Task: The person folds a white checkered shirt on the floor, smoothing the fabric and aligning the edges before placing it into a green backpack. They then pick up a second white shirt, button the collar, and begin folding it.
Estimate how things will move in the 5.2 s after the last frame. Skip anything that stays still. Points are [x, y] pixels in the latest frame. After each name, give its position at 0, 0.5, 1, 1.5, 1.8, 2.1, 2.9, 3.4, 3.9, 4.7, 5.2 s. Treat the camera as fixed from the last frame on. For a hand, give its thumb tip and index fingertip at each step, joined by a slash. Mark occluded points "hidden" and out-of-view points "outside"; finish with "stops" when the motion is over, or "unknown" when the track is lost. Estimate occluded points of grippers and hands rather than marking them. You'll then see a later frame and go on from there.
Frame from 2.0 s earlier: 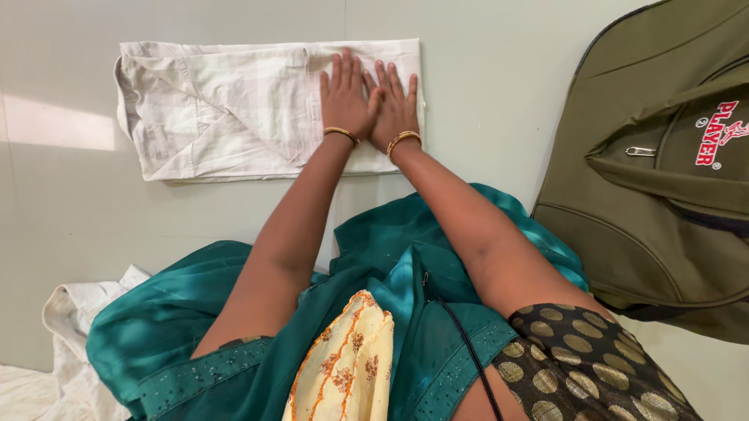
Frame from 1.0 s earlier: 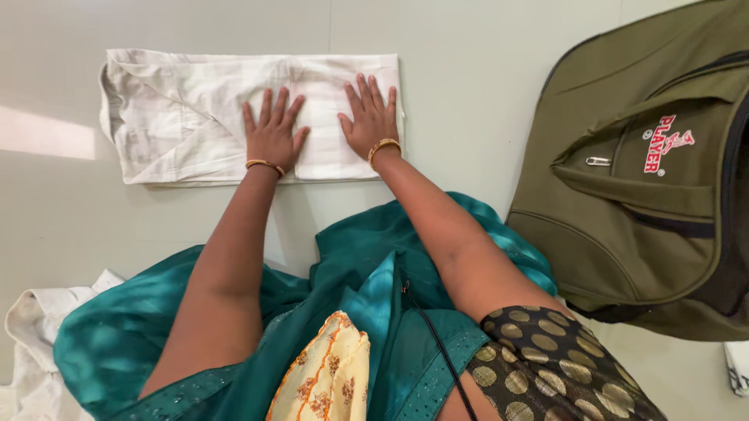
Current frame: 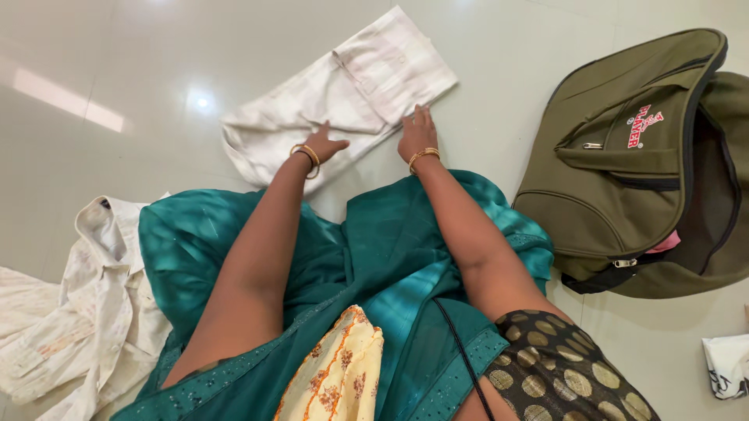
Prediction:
white checkered shirt: [337, 103] [348, 104] [368, 94] [371, 91] [377, 93] [385, 95] [380, 120] [377, 120] [380, 98] [373, 96] [370, 96]
left hand: [347, 146]/[325, 121] [334, 150]/[319, 133] [326, 121]/[321, 106] [325, 133]/[297, 122] [337, 134]/[323, 127] [342, 130]/[342, 109] [346, 119]/[344, 116] [344, 119]/[326, 85] [340, 97]/[343, 74] [336, 133]/[321, 132] [334, 159]/[315, 147]
right hand: [407, 136]/[405, 121] [359, 160]/[372, 122] [402, 113]/[411, 94] [384, 149]/[405, 143] [403, 147]/[406, 147] [432, 138]/[443, 116] [441, 128]/[436, 117] [427, 114]/[444, 102] [426, 103]/[433, 84] [378, 146]/[372, 128] [383, 155]/[374, 129]

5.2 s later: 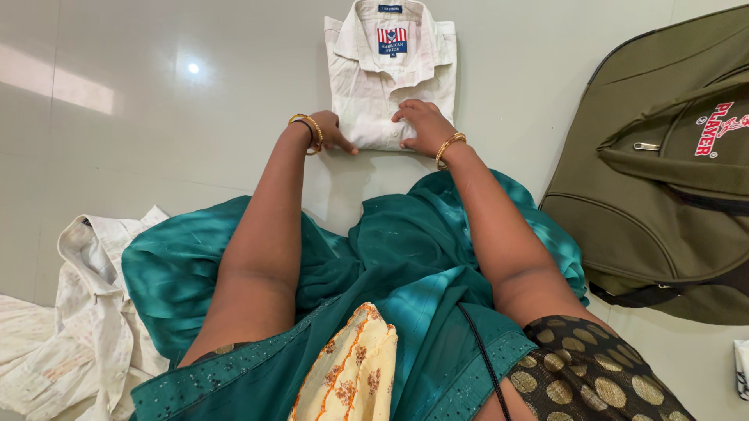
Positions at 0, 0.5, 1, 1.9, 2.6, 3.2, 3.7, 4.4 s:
white checkered shirt: [391, 84] [386, 86] [391, 85] [395, 87] [397, 90] [399, 89] [398, 91] [406, 98]
left hand: [353, 154]/[332, 140] [321, 126]/[319, 124] [388, 144]/[395, 148] [393, 135]/[402, 104] [404, 148]/[403, 107] [405, 149]/[405, 107] [406, 149]/[404, 107] [396, 176]/[412, 131]
right hand: [405, 148]/[396, 121] [408, 148]/[395, 122] [426, 118]/[414, 107] [427, 99]/[447, 73] [411, 92]/[421, 77] [422, 65]/[437, 31] [429, 88]/[458, 69] [404, 95]/[408, 95]

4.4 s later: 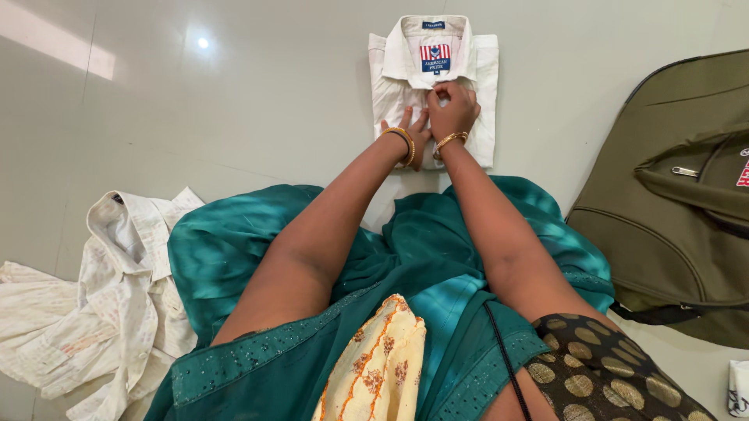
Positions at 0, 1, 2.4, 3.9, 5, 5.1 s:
white checkered shirt: [433, 96] [409, 84] [413, 72] [419, 67] stops
left hand: [416, 173]/[436, 130] [381, 81]/[356, 49] [401, 74]/[389, 36] [408, 88]/[407, 51] stops
right hand: [431, 93]/[435, 93] [409, 80]/[416, 84] [415, 56]/[423, 64] [431, 56]/[447, 43] [427, 71]/[446, 52] [431, 72]/[450, 52]

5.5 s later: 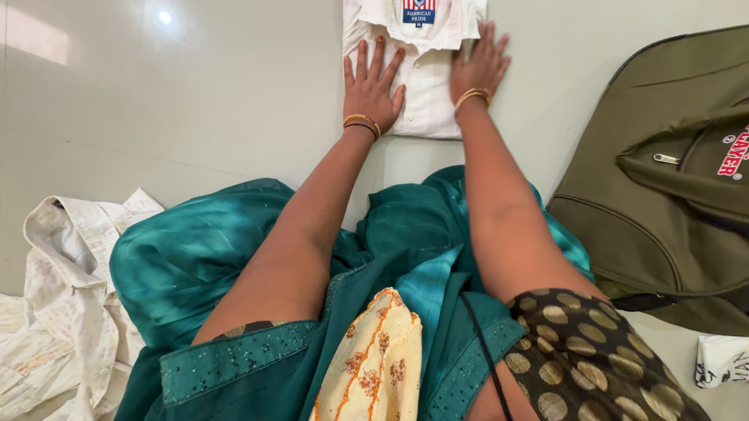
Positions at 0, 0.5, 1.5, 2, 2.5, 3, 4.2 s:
white checkered shirt: [415, 66] [416, 76] [424, 102] [427, 104] [443, 94] outside outside
left hand: [402, 87]/[401, 48] [401, 104]/[402, 68] [411, 140]/[396, 115] [438, 176]/[435, 163] [411, 178]/[367, 120] [414, 181]/[367, 121] [417, 182]/[370, 121]
right hand: [461, 50]/[483, 31] [461, 78]/[483, 60] [448, 129]/[438, 125] [428, 134]/[440, 130] [449, 116]/[463, 116] outside [737, 167]/[738, 175]

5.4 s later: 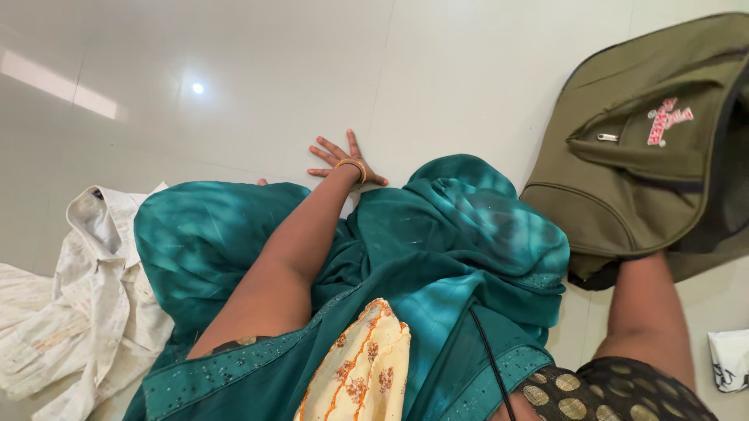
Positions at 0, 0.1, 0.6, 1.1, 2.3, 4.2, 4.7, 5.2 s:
white shirt with faint print: [84, 302] [84, 302] [84, 302] [82, 313] [367, 58] [439, 56] [428, 72] [416, 89]
left hand: [391, 184]/[348, 130] [390, 182]/[348, 128] [253, 125]/[237, 87] [164, 215]/[139, 219] [413, 152]/[421, 132] unknown
right hand: [637, 169]/[643, 169] [641, 172]/[647, 174] outside [430, 140]/[430, 134] [425, 125]/[433, 107] outside unknown

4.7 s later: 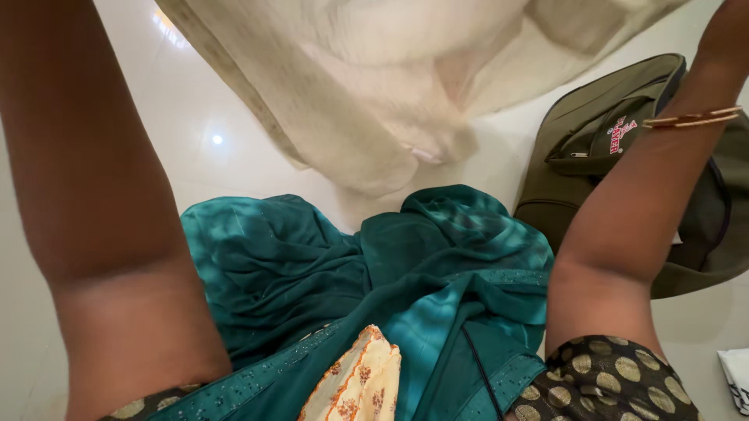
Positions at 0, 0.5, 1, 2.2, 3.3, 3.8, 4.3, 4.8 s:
white shirt with faint print: [408, 97] [398, 106] [387, 151] [378, 160] [381, 153] [376, 145] [376, 142] [380, 140]

